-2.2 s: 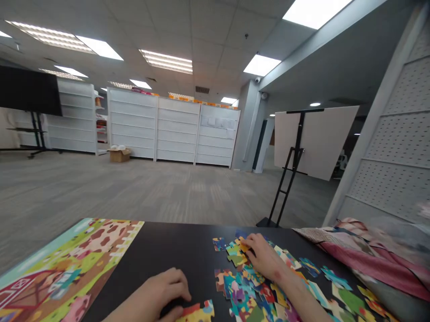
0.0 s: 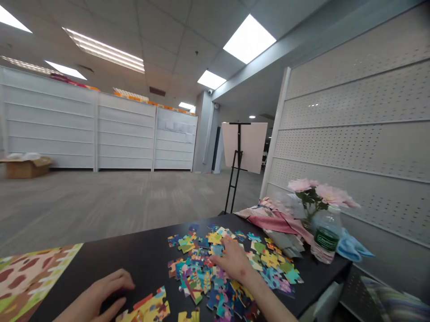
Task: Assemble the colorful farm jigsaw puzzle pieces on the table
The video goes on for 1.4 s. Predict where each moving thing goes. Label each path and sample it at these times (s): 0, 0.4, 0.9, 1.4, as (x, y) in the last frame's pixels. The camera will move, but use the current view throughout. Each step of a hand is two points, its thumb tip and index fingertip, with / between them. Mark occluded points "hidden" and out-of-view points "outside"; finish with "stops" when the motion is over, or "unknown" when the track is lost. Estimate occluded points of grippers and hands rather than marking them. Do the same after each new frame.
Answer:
light blue puzzle piece: hidden hidden (151, 281) (148, 290)
joined yellow and red puzzle section: (149, 309) (148, 312) (127, 314) (129, 314)
left hand: (124, 302)/(133, 293) outside/(143, 308) outside/(130, 293) outside/(130, 295)
right hand: (213, 258)/(220, 245) (215, 248)/(214, 235) (153, 282)/(149, 274) (153, 282)/(150, 278)

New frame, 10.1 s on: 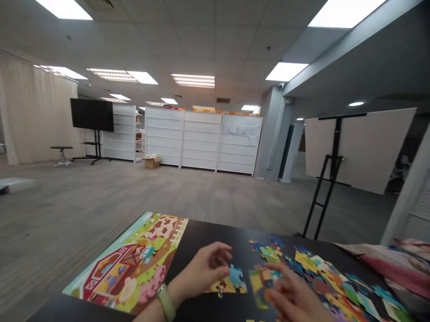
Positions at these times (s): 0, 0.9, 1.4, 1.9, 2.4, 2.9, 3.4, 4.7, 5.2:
joined yellow and red puzzle section: (221, 286) (220, 277) (217, 275) (214, 274) (218, 272) (213, 277) (214, 278) (208, 280) (207, 281)
green and yellow puzzle edge section: (263, 286) (207, 304) (203, 307) (185, 299) (189, 285) (183, 279) (186, 279) (189, 275) hidden
left hand: (230, 269)/(229, 253) (219, 317)/(209, 296) (222, 316)/(213, 307) outside/(187, 310) (173, 306)/(192, 279) (183, 306)/(188, 266) (182, 295)/(190, 268) (187, 293)/(198, 279) (186, 299)/(197, 279)
right hand: (253, 285)/(251, 268) (225, 284)/(219, 270) (225, 283)/(219, 270) (229, 283)/(223, 278) (235, 286)/(227, 272) (231, 291)/(226, 277) (223, 293)/(215, 271) (212, 297)/(207, 277) (219, 297)/(217, 299)

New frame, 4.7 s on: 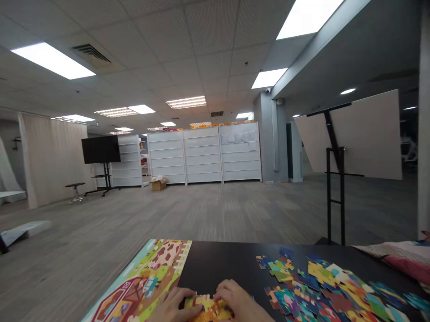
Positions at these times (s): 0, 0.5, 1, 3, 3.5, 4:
joined yellow and red puzzle section: (212, 309) (211, 310) (222, 309) (232, 313) stops
cream and teal puzzle piece: hidden hidden hidden (360, 296) (343, 277) outside
left hand: outside/(202, 310) outside/(202, 310) outside/(212, 304) unknown
right hand: outside/(212, 306) outside outside/(247, 305) (267, 321)/(253, 308) (345, 291)/(349, 289) (361, 281)/(372, 289)

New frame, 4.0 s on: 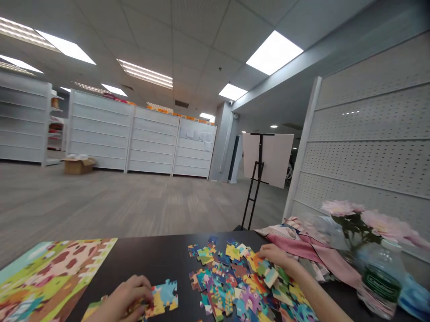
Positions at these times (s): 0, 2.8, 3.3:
yellow puzzle piece: (233, 252) (229, 250) (199, 288)
left hand: (147, 304)/(152, 309) (154, 293)/(170, 276) (158, 310)/(170, 288)
right hand: (253, 251)/(257, 255) (228, 254)/(234, 249) (203, 285)/(201, 271)

